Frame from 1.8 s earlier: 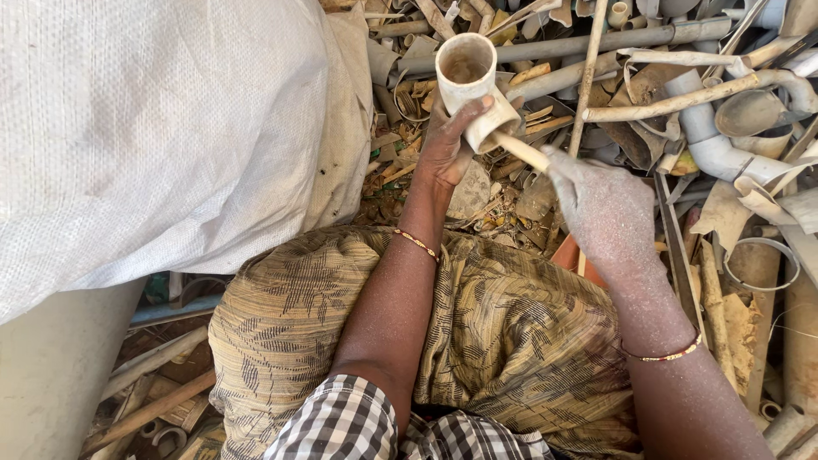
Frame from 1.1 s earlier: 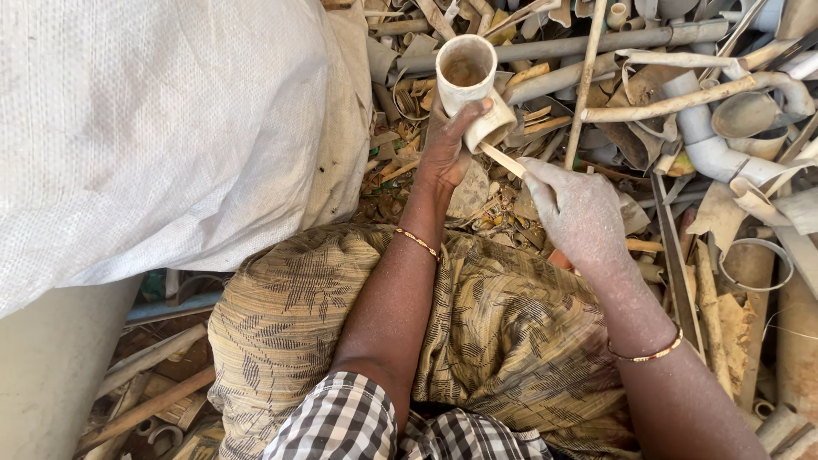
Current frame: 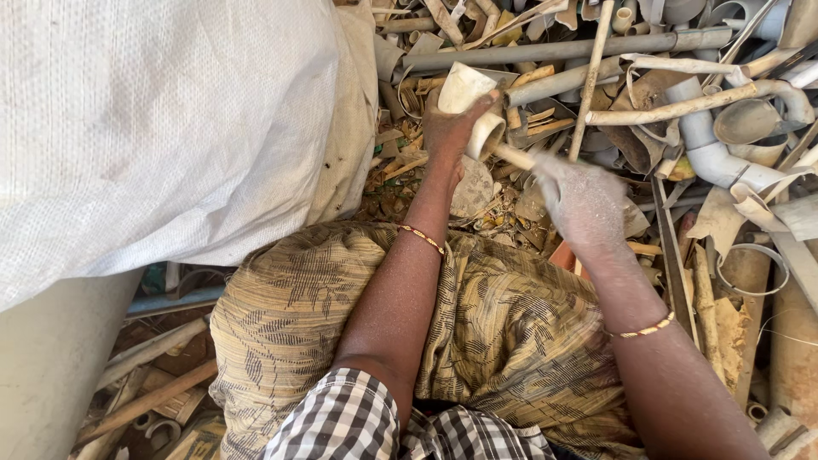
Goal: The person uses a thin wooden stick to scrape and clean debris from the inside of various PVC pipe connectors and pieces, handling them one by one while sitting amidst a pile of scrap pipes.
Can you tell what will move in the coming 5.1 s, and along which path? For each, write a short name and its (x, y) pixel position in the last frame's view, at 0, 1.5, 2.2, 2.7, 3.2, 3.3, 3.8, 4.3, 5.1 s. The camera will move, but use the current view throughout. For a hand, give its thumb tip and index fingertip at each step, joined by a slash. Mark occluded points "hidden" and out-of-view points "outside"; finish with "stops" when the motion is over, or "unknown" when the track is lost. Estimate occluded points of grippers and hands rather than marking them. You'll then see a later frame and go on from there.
white PVC elbow connector: (472, 109) (496, 119) (489, 117) (482, 114) (499, 115) (496, 115) (491, 117) (488, 106) (478, 93)
thin flat wooden stick: (524, 161) (525, 165) (519, 179) (529, 162) (525, 172) (535, 157) (520, 165) (518, 167) (524, 152)
left hand: (488, 100)/(453, 88) (482, 96)/(476, 97) (473, 91)/(462, 89) (467, 90)/(443, 90) (482, 91)/(472, 88) (482, 91)/(465, 91) (481, 94)/(474, 95) (471, 85)/(468, 87) (442, 82)/(462, 76)
right hand: (537, 167)/(533, 158) (535, 176)/(535, 174) (529, 181)/(521, 176) (536, 171)/(534, 161) (546, 178)/(541, 177) (539, 169)/(541, 162) (530, 175)/(546, 185) (528, 174)/(536, 180) (541, 172)/(543, 156)

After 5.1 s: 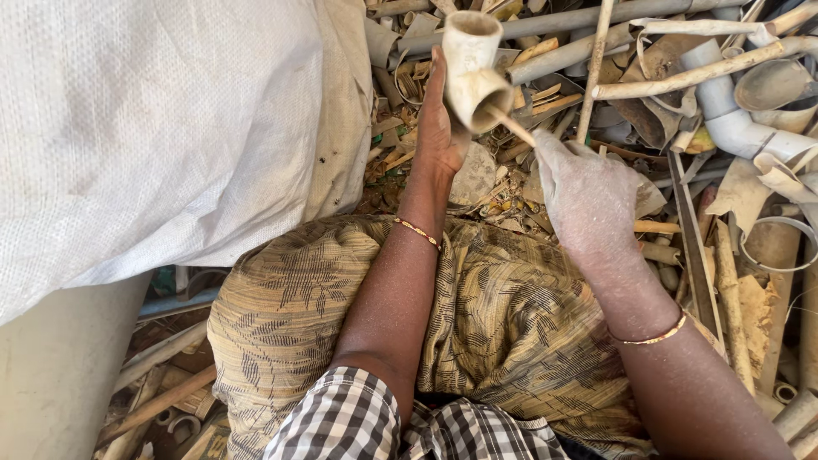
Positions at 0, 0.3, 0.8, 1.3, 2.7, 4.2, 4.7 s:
white PVC elbow connector: (476, 73) (472, 84) (450, 87) (438, 88) (493, 157) hidden (258, 73)
thin flat wooden stick: (524, 134) (512, 157) (496, 165) (484, 167) (663, 130) (559, 138) (547, 136)
left hand: (436, 64)/(459, 56) (411, 66)/(462, 54) (404, 70)/(462, 56) (391, 69)/(442, 50) (486, 173)/(498, 122) outside (254, 111)/(236, 52)
right hand: (542, 155)/(544, 138) (522, 176)/(532, 180) (515, 176)/(520, 177) (512, 178)/(513, 177) (625, 126)/(629, 124) (575, 115)/(579, 102) (557, 110)/(564, 91)

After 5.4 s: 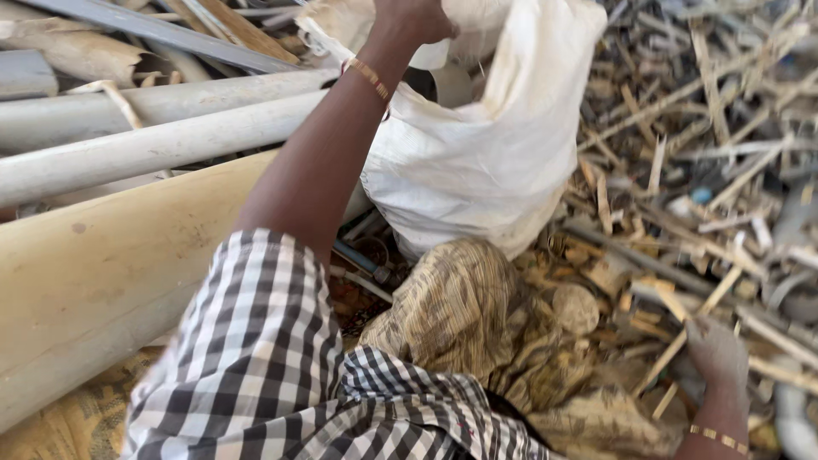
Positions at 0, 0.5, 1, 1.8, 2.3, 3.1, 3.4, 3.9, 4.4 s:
thin flat wooden stick: (676, 307) (626, 383) (583, 448) stops
short off-white pipe piece: hidden hidden hidden hidden hidden outside outside (668, 450) (661, 383)
right hand: (687, 316)/(698, 310) outside (545, 454)/(543, 457) outside outside outside outside (686, 449)/(678, 427) outside

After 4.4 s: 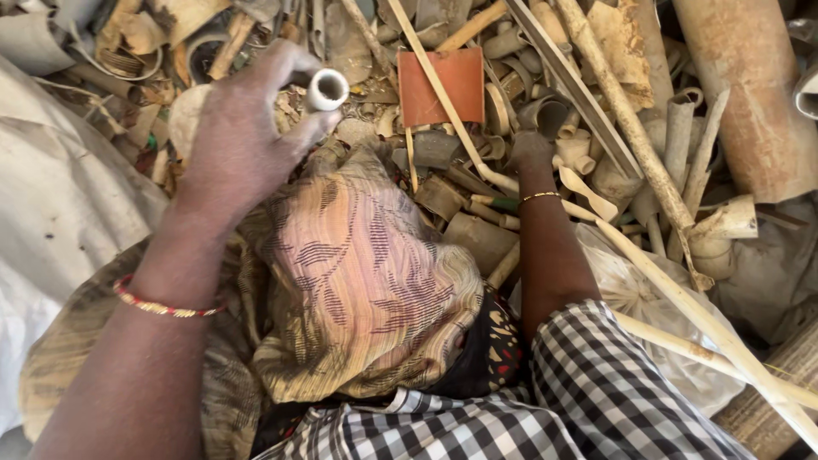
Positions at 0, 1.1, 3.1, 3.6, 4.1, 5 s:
short off-white pipe piece: (327, 91) (231, 92) hidden (59, 95) (80, 97) hidden
straight white pipe piece: hidden (275, 54) hidden (98, 95) (119, 96) (119, 143)
long bent cream pipe: (598, 220) (598, 220) (771, 211) (745, 162) (769, 172) (769, 172)
left hand: (337, 118)/(313, 86) (269, 117)/(240, 88) unknown
right hand: (508, 146)/(511, 134) (345, 117)/(359, 69) (708, 164)/(730, 149) (618, 142)/(618, 129) (508, 194)/(510, 195) (509, 200)/(504, 199)

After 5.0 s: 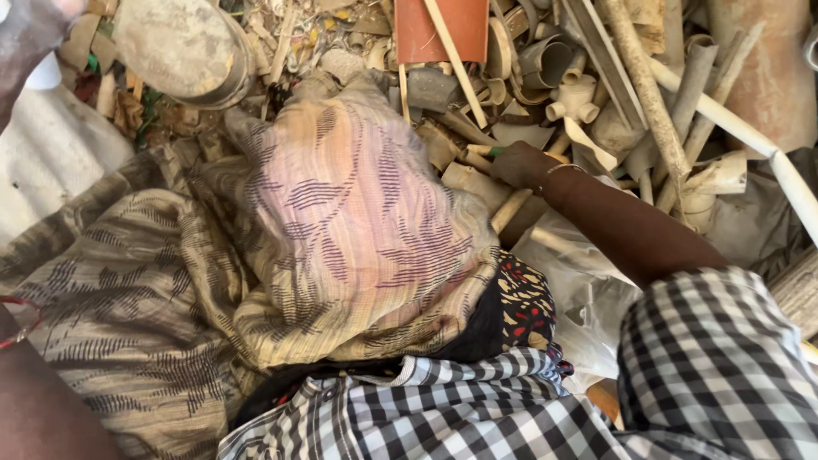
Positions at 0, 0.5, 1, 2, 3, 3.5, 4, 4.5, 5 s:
short off-white pipe piece: hidden hidden hidden outside outside (61, 13) outside outside (219, 28)
straight white pipe piece: (42, 66) (33, 69) (65, 60) (21, 13) outside outside outside outside (183, 22)
curved white pipe piece: hidden (542, 159) (547, 164) (490, 106) (498, 123) (582, 126) outside outside (278, 27)
left hand: (93, 32)/(99, 36) (101, 36)/(109, 35) (89, 20)/(97, 16) (64, 24)/(42, 27) outside (140, 22)/outside (301, 0)/outside (289, 24)/outside (279, 55)/outside
right hand: (496, 175)/(491, 175) (504, 198)/(505, 189) (497, 197)/(480, 182) (482, 118)/(497, 102) (521, 147)/(522, 131) (592, 163)/(622, 141) (448, 66)/(468, 18) (385, 29)/outside (351, 64)/(330, 16)

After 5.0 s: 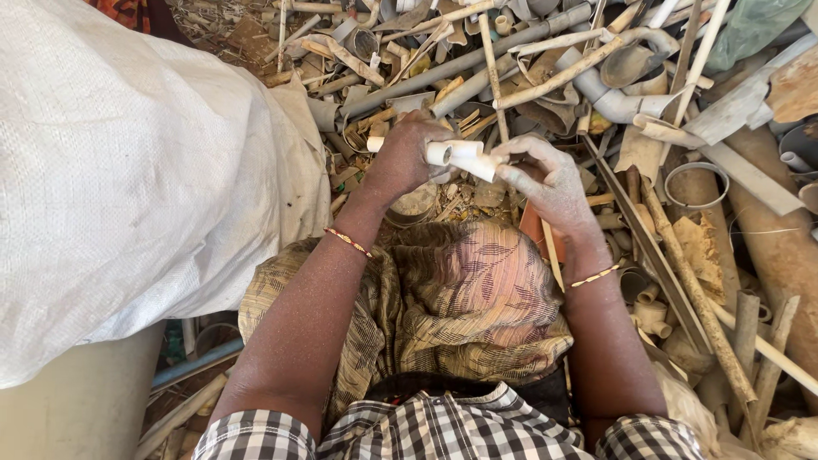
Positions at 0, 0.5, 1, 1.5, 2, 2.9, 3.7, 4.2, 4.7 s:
short off-white pipe piece: (437, 153) (447, 163) (456, 170) (502, 209) (508, 218) (517, 227) (438, 163) (432, 159) (446, 180)
straight white pipe piece: (424, 147) (427, 153) (435, 158) (465, 183) (474, 187) (486, 197) (439, 180) (423, 156) (430, 173)
curved white pipe piece: (463, 160) (468, 168) (474, 171) (496, 180) (480, 190) (494, 202) (456, 193) (444, 170) (452, 190)
left hand: (455, 171)/(461, 141) (456, 182)/(458, 157) (461, 187)/(460, 157) (478, 190)/(481, 175) (493, 199)/(493, 185) (502, 207)/(500, 195) (466, 186)/(460, 174) (462, 183)/(456, 142) (462, 202)/(463, 172)
right hand: (500, 172)/(498, 153) (501, 172)/(509, 157) (514, 159)/(515, 152) (533, 154)/(528, 153) (523, 157)/(516, 151) (540, 157)/(520, 161) (519, 168)/(519, 161) (511, 175)/(507, 166) (512, 195)/(524, 197)

